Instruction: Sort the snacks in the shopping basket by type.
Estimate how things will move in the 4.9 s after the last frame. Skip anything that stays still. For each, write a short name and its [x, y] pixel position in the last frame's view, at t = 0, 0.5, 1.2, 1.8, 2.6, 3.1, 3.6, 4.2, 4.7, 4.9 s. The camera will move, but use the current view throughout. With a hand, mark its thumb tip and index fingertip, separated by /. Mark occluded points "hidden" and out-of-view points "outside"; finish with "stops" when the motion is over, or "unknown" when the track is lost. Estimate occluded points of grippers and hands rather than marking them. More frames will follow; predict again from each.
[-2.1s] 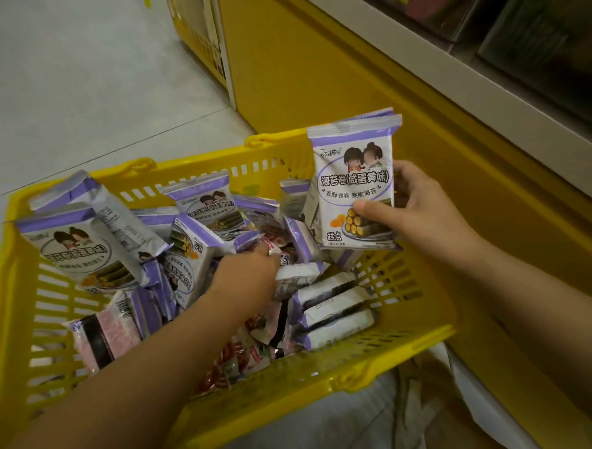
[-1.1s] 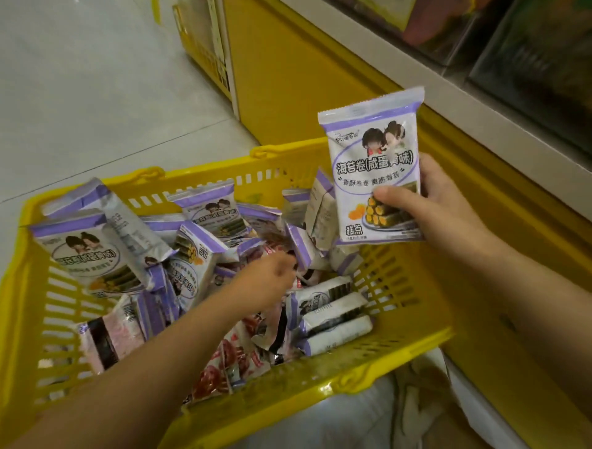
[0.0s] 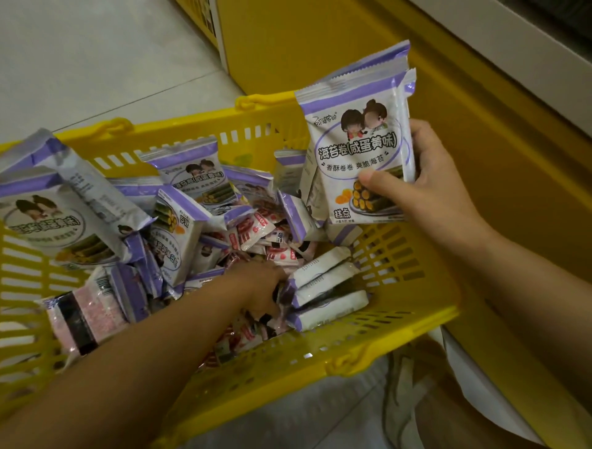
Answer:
stack of purple-white seaweed roll packs: [361, 148] [359, 148] [346, 155] [305, 171] [353, 134] [344, 142] [346, 146] [346, 157] stops
pink packet with black stripe: [269, 316] [259, 324] [258, 329] [134, 283] [56, 292] stops
purple-white seaweed roll pack: [300, 219] [300, 219] [300, 219] [300, 219] [300, 219] [300, 219] [285, 233] [343, 305] [329, 301] [329, 301]
left hand: [283, 314]/[283, 280] [281, 328]/[283, 294] [281, 317]/[270, 290] [179, 263]/[179, 224] [246, 267]/[258, 247] [314, 237]/[309, 223] [280, 228]/[269, 210] [329, 303]/[335, 297] [302, 276]/[306, 255] [290, 247]/[295, 227]
right hand: [357, 170]/[379, 124] [357, 173]/[377, 126] [346, 183]/[367, 130] [302, 196]/[325, 141] [349, 165]/[376, 108] [344, 170]/[364, 117] [347, 170]/[369, 120] [345, 181]/[367, 125] stops

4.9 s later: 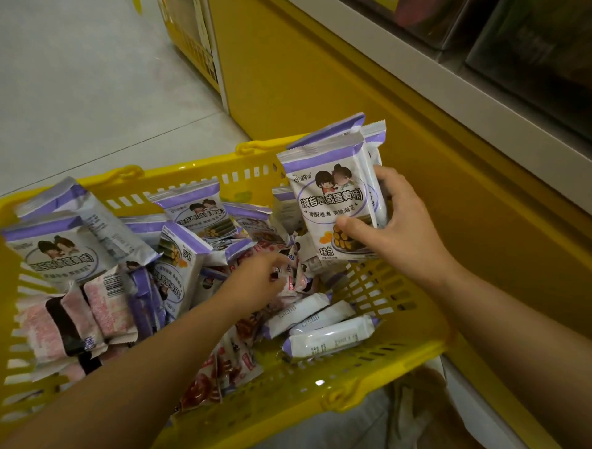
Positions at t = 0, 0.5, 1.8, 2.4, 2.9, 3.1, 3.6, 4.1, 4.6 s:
stack of purple-white seaweed roll packs: [331, 194] [329, 186] [325, 183] [325, 183] [324, 184] [325, 185] [320, 189] [320, 190] [325, 193]
pink packet with black stripe: hidden hidden hidden hidden hidden hidden hidden [297, 286] [225, 251]
left hand: [287, 277]/[292, 257] [305, 279]/[291, 241] [301, 279]/[300, 277] [325, 287]/[320, 248] [323, 293]/[301, 254] [317, 289]/[304, 250] [313, 283]/[301, 258] [296, 264]/[298, 259] [207, 225]/[211, 224]
right hand: [335, 218]/[353, 167] [331, 210]/[348, 163] [328, 206]/[345, 157] [328, 207]/[344, 158] [327, 208]/[344, 156] [327, 207]/[344, 157] [326, 212]/[342, 159] [327, 212]/[341, 159] [326, 217]/[346, 163]

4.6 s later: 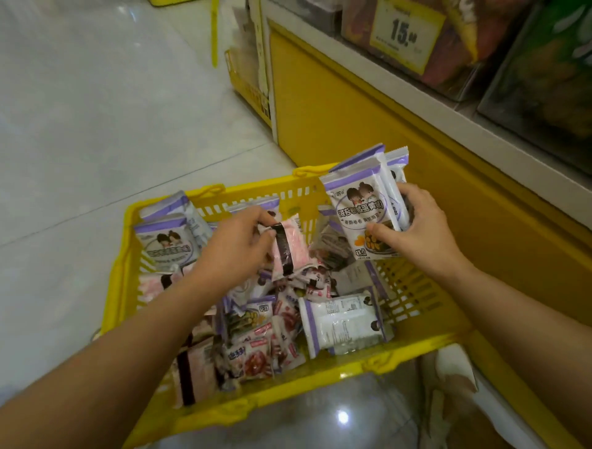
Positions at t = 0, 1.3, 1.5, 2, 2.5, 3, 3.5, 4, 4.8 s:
stack of purple-white seaweed roll packs: [364, 206] [360, 214] [360, 214] [359, 214] [359, 215] [342, 235] [323, 250] [356, 237] [380, 213]
purple-white seaweed roll pack: [342, 322] [342, 322] [342, 322] [342, 322] [342, 322] [342, 322] [342, 322] [342, 322] [316, 268]
red-white and pink snack packets: hidden hidden hidden [333, 288] [331, 280] [242, 296] [204, 357] hidden hidden
left hand: [273, 227]/[278, 226] [334, 288]/[329, 261] [336, 299]/[334, 262] [338, 303]/[336, 273] [329, 283]/[343, 261] [245, 294]/[266, 259] [220, 358]/[215, 311] [262, 306]/[278, 288] [313, 264]/[310, 256]
right hand: [365, 225]/[382, 183] [366, 231]/[375, 189] [366, 231]/[375, 188] [366, 230]/[375, 188] [365, 232]/[373, 188] [347, 254]/[354, 208] [328, 271]/[333, 222] [361, 258]/[367, 211] [385, 233]/[394, 192]

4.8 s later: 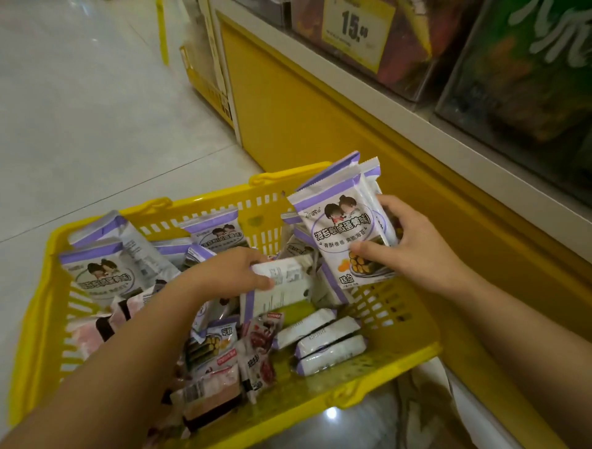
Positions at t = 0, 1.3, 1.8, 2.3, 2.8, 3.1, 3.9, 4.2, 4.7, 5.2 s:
stack of purple-white seaweed roll packs: [342, 225] [350, 205] [346, 210] [346, 210] [347, 207] [353, 199] [344, 196] [346, 196] [352, 194] [354, 194]
purple-white seaweed roll pack: [279, 285] [322, 297] [318, 306] stops
purple-white seaweed roll pack: hidden hidden [294, 281] [310, 292] [318, 293] [308, 295] stops
purple-white seaweed roll pack: hidden hidden hidden hidden hidden hidden hidden hidden [335, 279] [313, 283]
purple-white seaweed roll pack: hidden [310, 241] [310, 241] [310, 241] [310, 241] [310, 241] [305, 235] [302, 236] [282, 236] [279, 255]
left hand: [277, 281]/[274, 271] [322, 307]/[317, 278] [319, 321]/[307, 310] [304, 326]/[304, 282] [308, 326]/[320, 284] [315, 266]/[330, 254] [325, 262]/[337, 244] [323, 258]/[332, 245] [308, 275]/[323, 261] [291, 300]/[291, 273]
right hand: [348, 247]/[356, 201] [353, 225]/[368, 183] [346, 230]/[363, 185] [348, 229]/[363, 187] [350, 227]/[363, 189] [353, 220]/[370, 182] [346, 218]/[362, 175] [348, 217]/[362, 175] [350, 213]/[371, 173] [348, 212]/[371, 174]

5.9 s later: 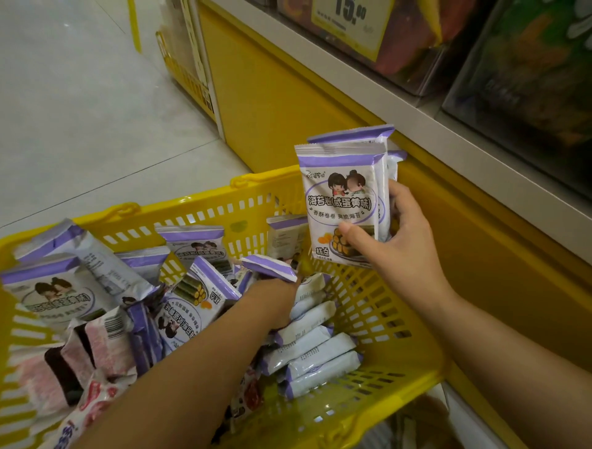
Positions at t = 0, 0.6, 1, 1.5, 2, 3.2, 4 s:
stack of purple-white seaweed roll packs: [346, 202] [335, 243] [327, 356] [322, 362] [324, 361] [324, 361] hidden
purple-white seaweed roll pack: [268, 269] [268, 269] [268, 269] [268, 269] [263, 260] [312, 282] [361, 354]
purple-white seaweed roll pack: [288, 236] [288, 236] [288, 236] [288, 236] [289, 228] [318, 340] hidden
left hand: [289, 313]/[297, 279] [269, 282]/[278, 265] [292, 338]/[304, 311] [286, 366]/[280, 320] [263, 285]/[268, 269] [289, 319]/[290, 285] [311, 359]/[300, 316]
right hand: [341, 223]/[364, 177] [347, 270]/[345, 223] [338, 353]/[314, 333] [314, 352]/[288, 335] [267, 278]/[272, 233] [327, 298]/[318, 260] [317, 387]/[308, 354]

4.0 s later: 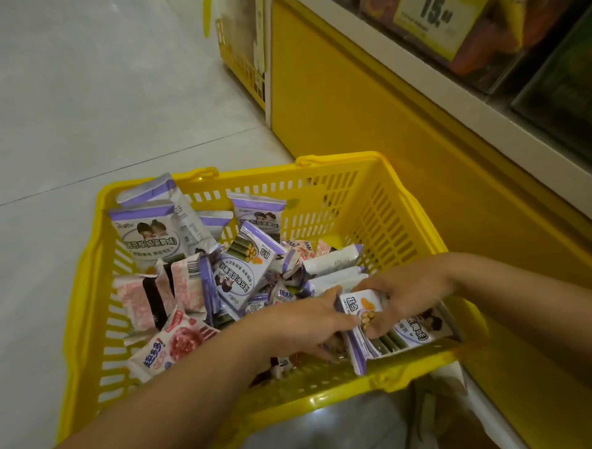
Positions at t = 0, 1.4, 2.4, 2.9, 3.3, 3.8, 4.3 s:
red-white snack packet: hidden [301, 257] [325, 234] [245, 358] [265, 332] stops
left hand: [359, 317]/[345, 285] [274, 255]/[280, 231] [281, 263]/[286, 232] [211, 278]/[226, 262] [220, 304]/[234, 279] [221, 300]/[233, 279] [217, 301]/[229, 281]
right hand: [366, 339]/[352, 316] [292, 264]/[296, 245] [332, 230]/[319, 210] [253, 358]/[227, 319] [303, 250]/[303, 243] [299, 274]/[303, 270] [325, 229]/[330, 227]

